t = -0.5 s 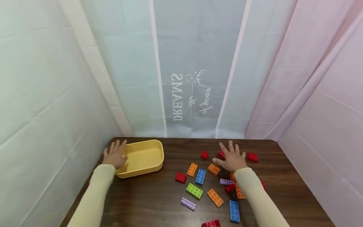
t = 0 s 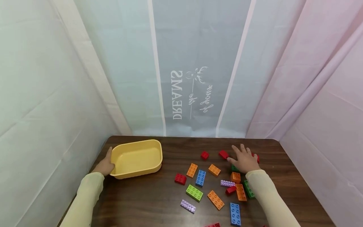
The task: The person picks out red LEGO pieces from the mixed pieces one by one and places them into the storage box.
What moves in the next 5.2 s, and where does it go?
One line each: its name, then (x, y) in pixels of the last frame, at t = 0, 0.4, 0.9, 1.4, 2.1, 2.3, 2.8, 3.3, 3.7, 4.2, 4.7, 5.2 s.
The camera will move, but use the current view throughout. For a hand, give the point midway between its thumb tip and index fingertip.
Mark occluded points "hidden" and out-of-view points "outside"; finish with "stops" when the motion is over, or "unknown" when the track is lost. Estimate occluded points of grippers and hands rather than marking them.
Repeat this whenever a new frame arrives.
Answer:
yellow plastic storage box: (137, 159) (137, 159) (140, 162) (144, 167) stops
red square LEGO brick: (256, 158) (252, 156) (253, 158) (249, 153) (220, 145) (213, 143) (193, 143) (174, 143) (160, 147) (141, 153) (132, 158) (129, 164)
left hand: (111, 157) (111, 158) (115, 159) (120, 163) stops
right hand: (234, 153) (257, 157) (259, 161) (252, 155) (223, 147) (215, 145) (195, 145) (176, 146) (162, 151) (144, 157) (136, 161) (134, 166)

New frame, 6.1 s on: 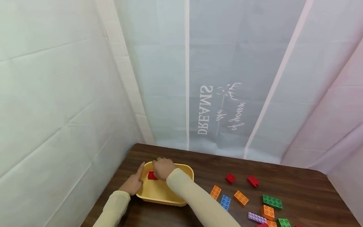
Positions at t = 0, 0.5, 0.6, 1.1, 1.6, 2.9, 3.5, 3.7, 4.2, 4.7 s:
red square LEGO brick: (201, 202) (201, 202) (201, 202) (201, 202) (201, 202) (199, 199) (203, 182) (203, 179) (198, 176) (186, 176)
right hand: (156, 171) (161, 165) (164, 164) (182, 167) (201, 173) (200, 202) (204, 186) (203, 182) (198, 178) (187, 179)

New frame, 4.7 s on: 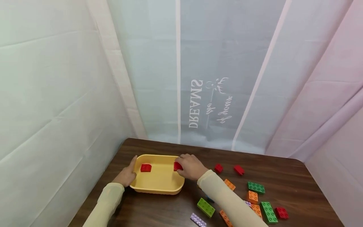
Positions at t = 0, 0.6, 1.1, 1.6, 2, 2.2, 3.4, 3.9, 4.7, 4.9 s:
red square LEGO brick: (178, 166) (159, 167) (149, 165) (144, 168) (142, 173) (143, 174) (142, 178) (143, 177) stops
right hand: (179, 169) (160, 170) (150, 169) (146, 171) (145, 177) (146, 179) (146, 180) (151, 171) (147, 181) (150, 181)

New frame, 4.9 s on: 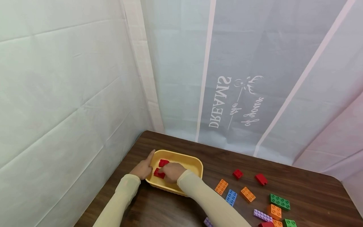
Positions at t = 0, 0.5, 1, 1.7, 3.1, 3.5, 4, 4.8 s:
right hand: (165, 179) (165, 173) (177, 165) (227, 177) (324, 215) outside outside outside

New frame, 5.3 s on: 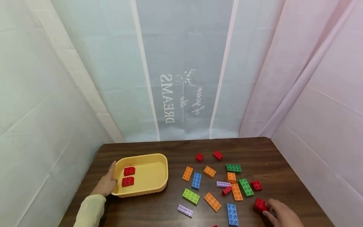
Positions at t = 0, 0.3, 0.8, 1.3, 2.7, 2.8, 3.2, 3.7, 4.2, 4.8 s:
red square LEGO brick: (260, 205) (256, 196) (237, 179) (217, 171) (174, 163) (171, 164) (158, 168) (143, 174) (135, 185) (133, 187)
right hand: (268, 216) (263, 206) (244, 186) (223, 176) (178, 168) (175, 168) (161, 172) (146, 178) (139, 188) (138, 190)

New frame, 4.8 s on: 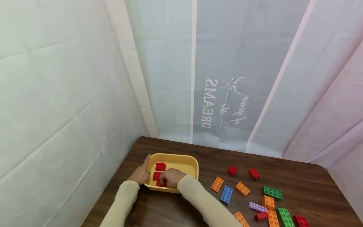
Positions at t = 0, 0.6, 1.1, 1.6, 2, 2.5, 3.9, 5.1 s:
right hand: (166, 188) (162, 187) (161, 186) (158, 181) (159, 180) (162, 180) (195, 164) (234, 168)

